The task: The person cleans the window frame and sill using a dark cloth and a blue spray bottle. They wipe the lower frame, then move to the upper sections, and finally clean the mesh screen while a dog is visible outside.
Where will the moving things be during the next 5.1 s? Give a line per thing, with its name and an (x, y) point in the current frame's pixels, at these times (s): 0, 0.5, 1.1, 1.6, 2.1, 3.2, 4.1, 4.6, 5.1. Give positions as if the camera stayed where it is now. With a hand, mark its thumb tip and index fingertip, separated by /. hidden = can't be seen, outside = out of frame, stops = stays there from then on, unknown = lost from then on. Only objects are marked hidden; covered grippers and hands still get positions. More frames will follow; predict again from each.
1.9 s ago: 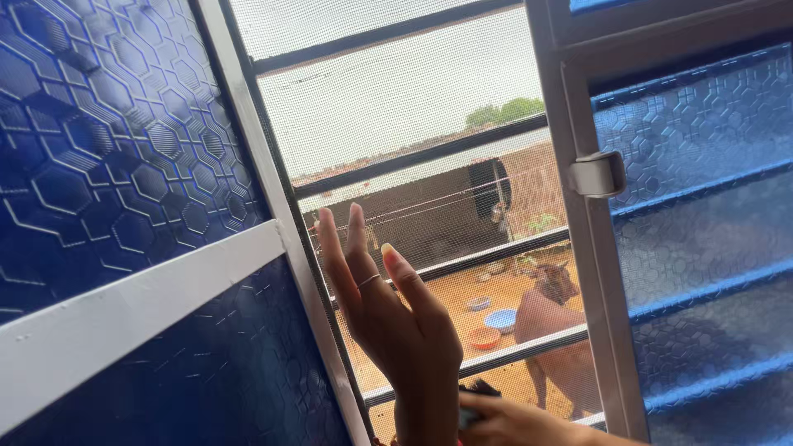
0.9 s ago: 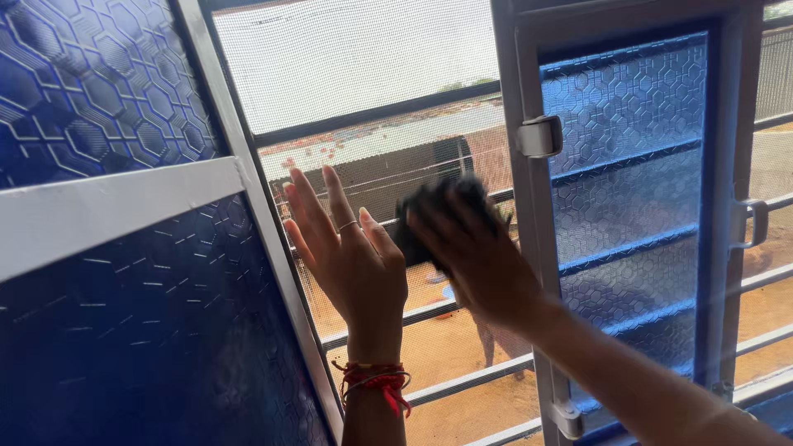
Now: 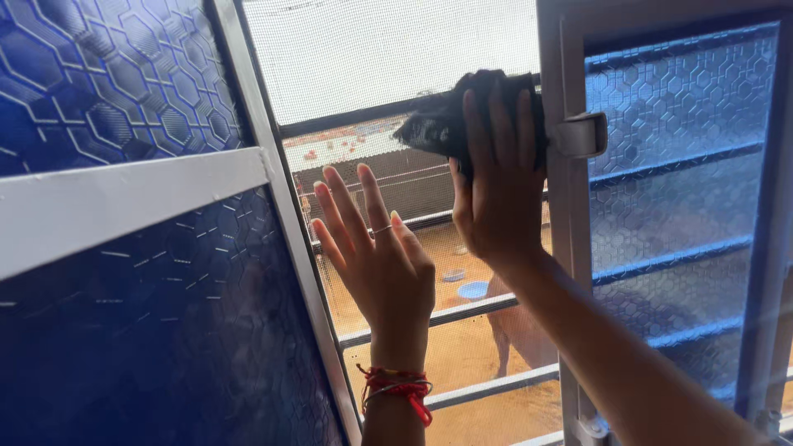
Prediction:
dark cloth: (481, 124) (494, 385) (478, 418) (470, 314) (470, 223) (516, 434) outside outside outside
left hand: (393, 219)/(361, 164) (421, 258)/(402, 210) (422, 293)/(403, 249) (421, 291)/(405, 248) (424, 296)/(411, 254) (485, 398)/(487, 387) (423, 421)/(410, 377) outside/(405, 400) outside/(428, 416)
right hand: (454, 162)/(475, 101) (474, 400)/(465, 374) outside/(436, 432) (445, 367)/(435, 324) (460, 270)/(452, 216) (540, 442)/(539, 394) outside (578, 438)/(547, 388) outside/(694, 383)

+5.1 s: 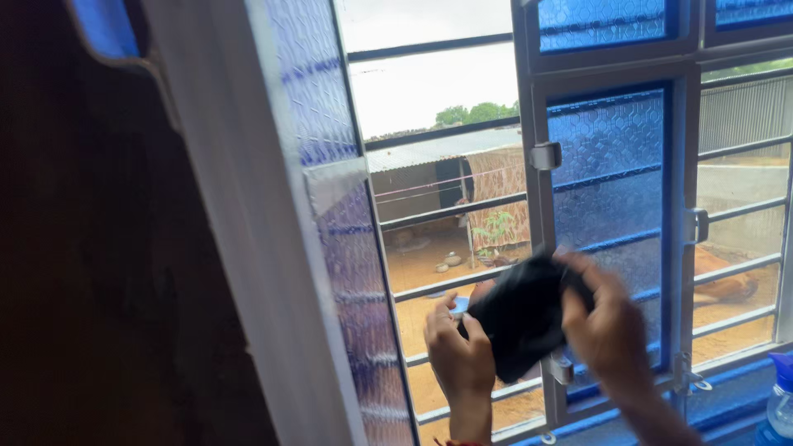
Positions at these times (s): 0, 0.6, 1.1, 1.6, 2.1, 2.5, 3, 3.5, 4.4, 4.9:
dark cloth: (523, 315) (508, 417) (511, 352) (690, 250) (534, 260) (487, 334) (688, 159) (497, 385) (665, 220) (477, 296)
left hand: (466, 316)/(454, 297) (505, 315)/(488, 273) (497, 301)/(484, 275) (436, 291)/(427, 278) (416, 296)/(419, 282) (422, 294)/(420, 279) (422, 299)/(424, 283) (500, 318)/(487, 302) (458, 288)/(455, 271) (421, 289)/(431, 274)
right hand: (570, 286)/(566, 252) (509, 382)/(484, 370) (496, 370)/(531, 297) (615, 257)/(616, 236) (580, 278)/(555, 227) (523, 368)/(506, 354) (632, 247)/(648, 213) (516, 351)/(491, 320) (568, 287)/(549, 237) (515, 295)/(494, 264)

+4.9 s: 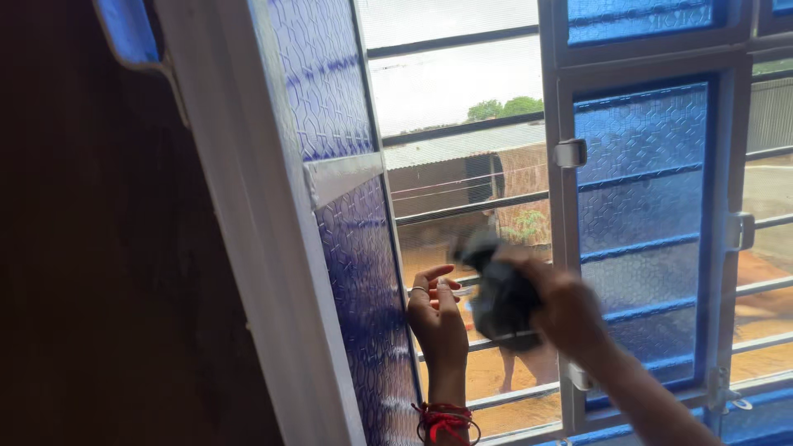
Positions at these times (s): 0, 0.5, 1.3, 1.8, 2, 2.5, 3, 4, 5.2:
dark cloth: (498, 291) (502, 414) (496, 394) (432, 263) (490, 445) (498, 297) (600, 199) (499, 369) (698, 181)
left hand: (441, 281)/(452, 266) (449, 274)/(434, 258) (443, 282)/(447, 271) (427, 272)/(431, 249) (428, 275)/(436, 256) (431, 286)/(441, 271) (432, 279)/(438, 268) (437, 283)/(441, 271) (441, 269)/(458, 273)
right hand: (539, 292)/(518, 260) (495, 370)/(464, 362) (498, 366)/(470, 354) (474, 343)/(481, 348) (494, 423)/(477, 428) (527, 368)/(512, 365) (595, 259)/(580, 232) (522, 368)/(503, 366) (594, 246)/(587, 228)

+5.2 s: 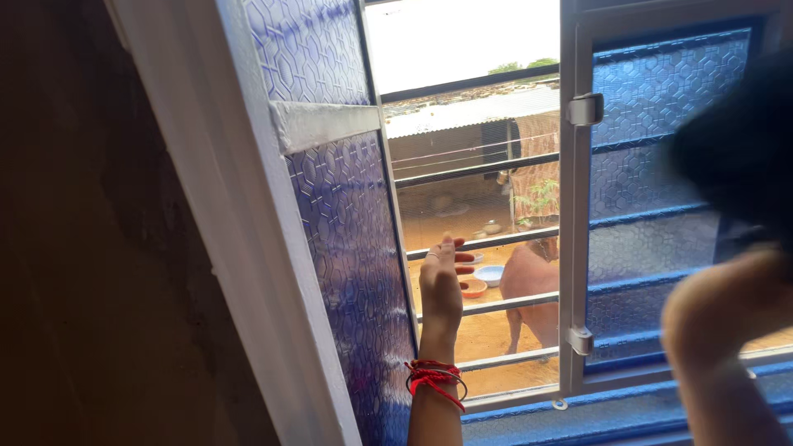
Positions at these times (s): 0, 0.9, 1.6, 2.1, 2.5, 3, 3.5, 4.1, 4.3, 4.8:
dark cloth: (741, 149) (484, 340) (478, 320) (634, 162) (486, 397) (472, 365) (488, 236) (450, 190) (467, 281) (461, 256)
left hand: (445, 241)/(463, 245) (451, 262)/(458, 259) (437, 268)/(456, 277) (425, 266)/(448, 279) (450, 290)/(454, 300) (465, 306)/(468, 289) (444, 289)/(446, 284) (454, 268)/(455, 252) (436, 258)/(439, 246) (435, 236)/(425, 212)
right hand: (612, 221)/(605, 200) (513, 307)/(518, 315) (495, 343)/(492, 330) (554, 256)/(550, 243) (506, 369)/(497, 352) (468, 354)/(475, 309) (456, 256)/(465, 218) (425, 199)/(434, 174) (435, 279)/(435, 266) (428, 260)/(426, 242)

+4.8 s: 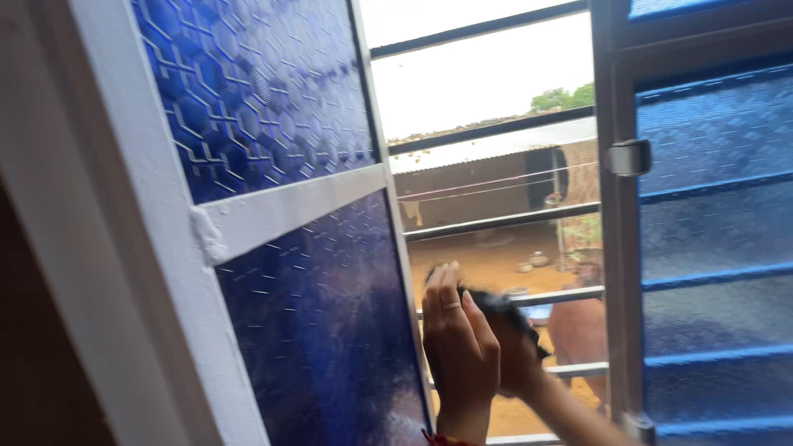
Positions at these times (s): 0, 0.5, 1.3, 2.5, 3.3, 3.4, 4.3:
dark cloth: (502, 320) (558, 225) (553, 175) outside (550, 444) outside outside
left hand: (467, 298)/(456, 266) (480, 287)/(452, 239) (498, 289)/(449, 243) (521, 428)/(489, 380) (503, 444)/(493, 404) outside/(500, 421) (509, 435)/(500, 418)
right hand: (459, 322)/(457, 299) (505, 226)/(536, 185) (509, 184)/(541, 137) outside outside outside outside

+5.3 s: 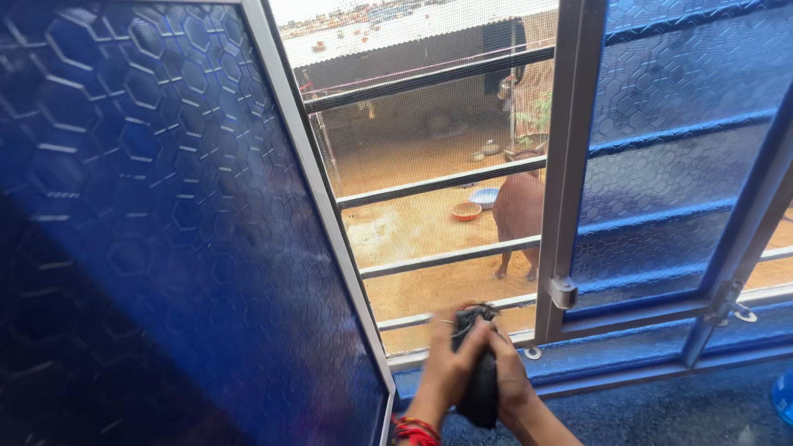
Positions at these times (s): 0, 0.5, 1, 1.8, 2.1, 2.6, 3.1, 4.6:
dark cloth: (477, 365) (445, 200) (431, 254) (406, 169) outside (435, 132) outside outside
left hand: (474, 324)/(469, 308) (459, 178)/(437, 159) (459, 260)/(476, 237) (444, 163)/(459, 103) outside (469, 123)/(485, 75) outside outside
right hand: (482, 329)/(469, 318) (527, 268)/(547, 221) (495, 204)/(487, 156) (501, 116)/(467, 60) (491, 125)/(460, 67) (535, 44)/outside (536, 74)/(550, 35) (543, 113)/(527, 74)

